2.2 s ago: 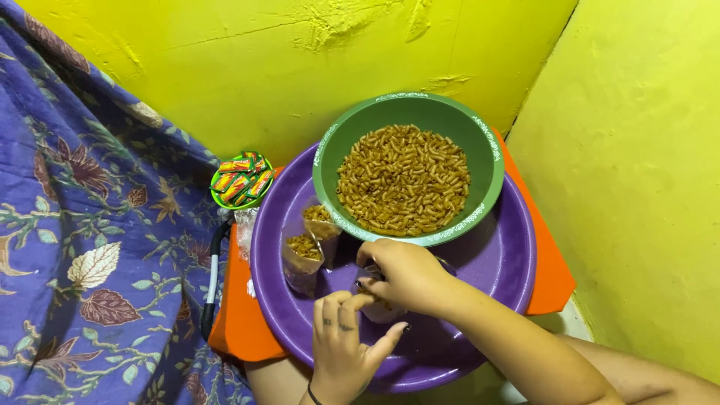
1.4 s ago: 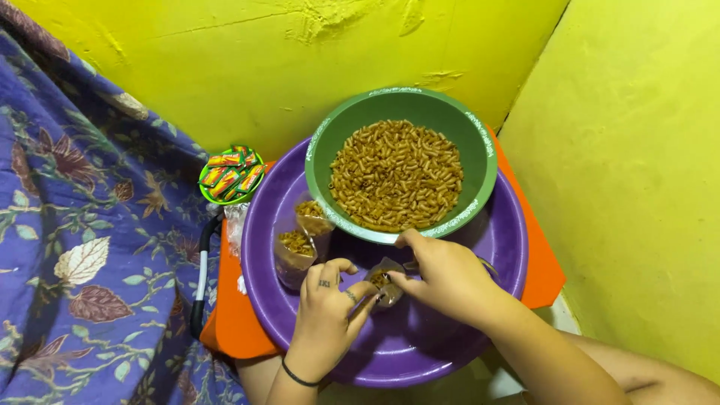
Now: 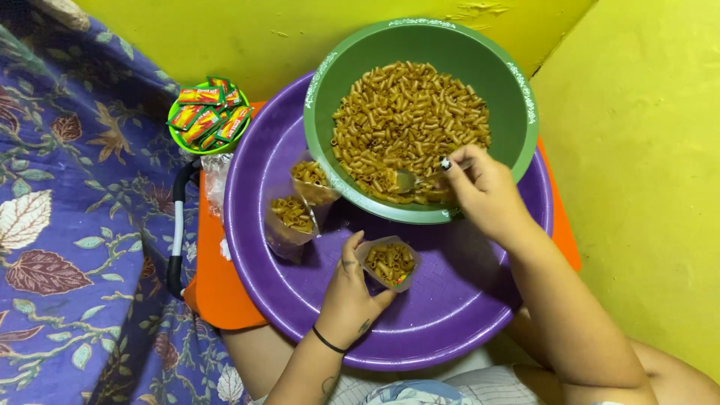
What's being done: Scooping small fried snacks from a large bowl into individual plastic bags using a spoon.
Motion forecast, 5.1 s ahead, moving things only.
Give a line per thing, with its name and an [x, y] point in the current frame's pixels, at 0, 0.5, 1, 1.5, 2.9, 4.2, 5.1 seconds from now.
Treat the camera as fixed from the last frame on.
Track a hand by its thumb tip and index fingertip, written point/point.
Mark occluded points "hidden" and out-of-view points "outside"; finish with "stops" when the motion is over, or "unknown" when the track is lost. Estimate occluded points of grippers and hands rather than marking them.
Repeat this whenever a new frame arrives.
metal spoon: [428, 175] [439, 178] [464, 241] [466, 280] [448, 294] [436, 296] [467, 188]
left hand: [396, 292]/[358, 234] [395, 290]/[383, 241] [402, 290]/[384, 242] [411, 279]/[393, 235] [415, 286]/[390, 239] [405, 280]/[388, 242] [413, 288]/[371, 232]
right hand: [448, 170]/[446, 168] [483, 174]/[474, 170] [530, 252]/[514, 243] [506, 328]/[495, 300] [465, 319]/[460, 308] [445, 316]/[441, 309] [517, 208]/[508, 193]

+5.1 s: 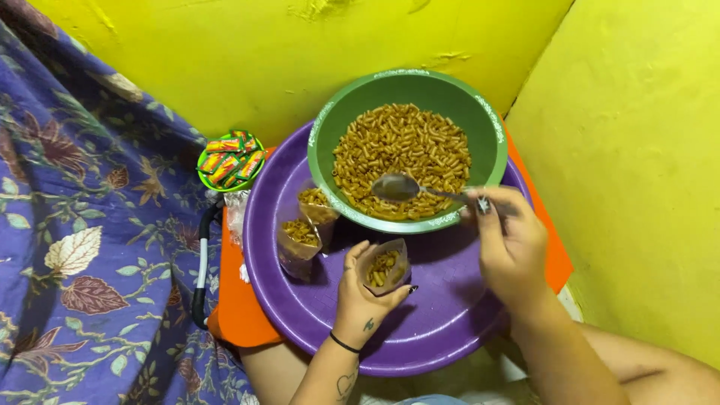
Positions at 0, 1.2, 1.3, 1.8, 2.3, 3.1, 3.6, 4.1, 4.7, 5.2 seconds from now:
metal spoon: [439, 194] [432, 185] [436, 198] [430, 249] [421, 282] [417, 287] [420, 282] [441, 174] [400, 174] [427, 180]
left hand: [409, 292]/[368, 244] [407, 299]/[371, 269] [408, 300]/[340, 255] [399, 291]/[383, 251] [401, 289]/[392, 263] [412, 296]/[392, 256] [412, 293]/[389, 253] [423, 303]/[375, 246] stops
right hand: [482, 206]/[473, 195] [466, 169]/[461, 165] [475, 180]/[468, 175] [466, 270]/[447, 250] [427, 303]/[424, 291] [429, 304]/[426, 294] [435, 296]/[432, 288] [470, 168]/[459, 164] [423, 161]/[418, 159] [464, 160]/[454, 159]

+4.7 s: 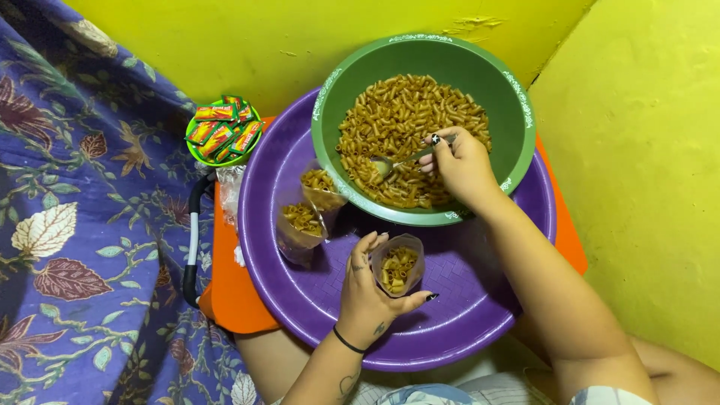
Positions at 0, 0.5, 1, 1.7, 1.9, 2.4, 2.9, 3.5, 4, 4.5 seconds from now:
metal spoon: [412, 156] [444, 166] [463, 219] [443, 281] [440, 284] [440, 278] [444, 263] [423, 147] [418, 153] [456, 195]
left hand: [427, 298]/[375, 236] [427, 297]/[377, 237] [424, 294]/[384, 241] [417, 295]/[406, 252] [418, 291]/[404, 254] [420, 290]/[397, 246] [426, 296]/[399, 244] [433, 304]/[384, 235] [429, 298]/[382, 240] [428, 291]/[386, 244]
right hand: [439, 143]/[432, 140] [488, 145]/[477, 143] [509, 214]/[501, 201] [451, 301]/[451, 294] [453, 304]/[447, 295] [453, 297]/[451, 287] [467, 274]/[466, 268] [452, 135]/[444, 132] [460, 129]/[447, 132] [515, 168]/[495, 170]

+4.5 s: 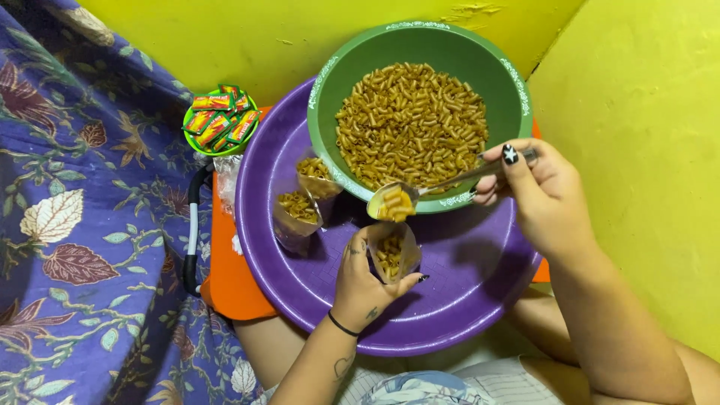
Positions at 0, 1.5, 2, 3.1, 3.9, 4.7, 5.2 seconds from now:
metal spoon: [452, 180] [438, 252] [433, 264] [454, 234] [407, 143] [439, 160] [460, 210]
small clear plastic snack bag: [391, 252] [397, 249] [393, 249] [396, 253] [409, 274] [391, 256] [394, 256]
left hand: [424, 277]/[383, 230] [421, 280]/[399, 235] [418, 275]/[399, 240] [424, 287]/[396, 230] [430, 308]/[409, 243] [424, 283]/[386, 228] [427, 283]/[391, 237]
right hand: [511, 151]/[491, 154] [452, 271]/[452, 262] [450, 278]/[445, 271] [490, 247]/[484, 237] [432, 139]/[420, 132] [499, 139]/[473, 136] [515, 201]/[483, 194]

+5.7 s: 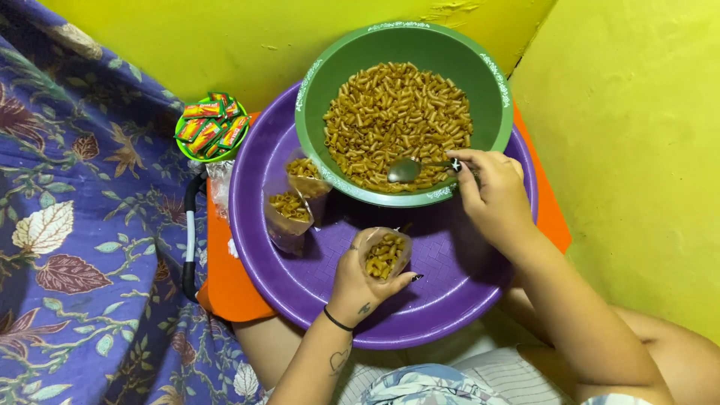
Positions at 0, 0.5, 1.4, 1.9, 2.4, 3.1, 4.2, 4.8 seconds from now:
small clear plastic snack bag: [385, 255] [383, 258] [384, 255] [376, 260] [378, 259] [389, 254] [394, 243] [385, 239]
left hand: [415, 279]/[386, 233] [416, 281]/[381, 230] [414, 281]/[381, 228] [402, 274]/[384, 229] [402, 281]/[384, 227] [368, 253]/[361, 227] [386, 265]/[339, 223] [400, 263]/[377, 223]
right hand: [462, 168]/[452, 158] [412, 240]/[404, 235] [441, 253]/[428, 237] [387, 272]/[376, 257] [400, 254]/[395, 238] [498, 279]/[479, 261] [419, 239]/[399, 231] [457, 163]/[461, 151]

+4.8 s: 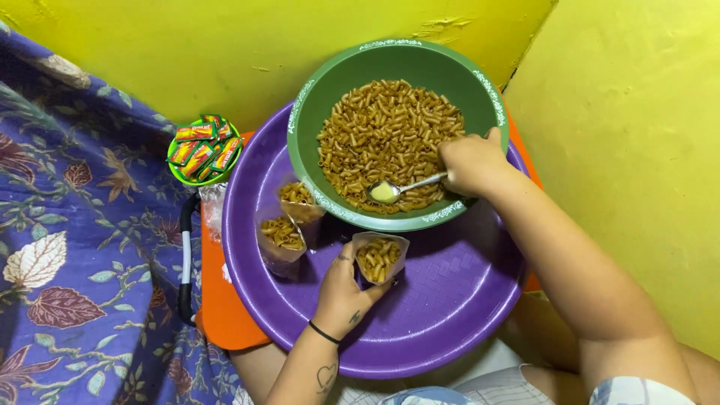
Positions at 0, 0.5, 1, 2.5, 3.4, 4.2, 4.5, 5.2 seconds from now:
metal spoon: [419, 183] [411, 160] [391, 155] [391, 299] [402, 274] [401, 284] stops
left hand: [394, 284]/[371, 243] [392, 289]/[376, 247] [398, 289]/[384, 255] [396, 293]/[383, 256] [400, 281]/[388, 262] [398, 292]/[381, 251] [397, 290]/[381, 251] [395, 291]/[374, 244]
right hand: [450, 180]/[453, 167] [421, 139]/[423, 146] [403, 144]/[399, 142] [387, 307]/[383, 296] [408, 279]/[406, 271] [406, 293]/[404, 285] stops

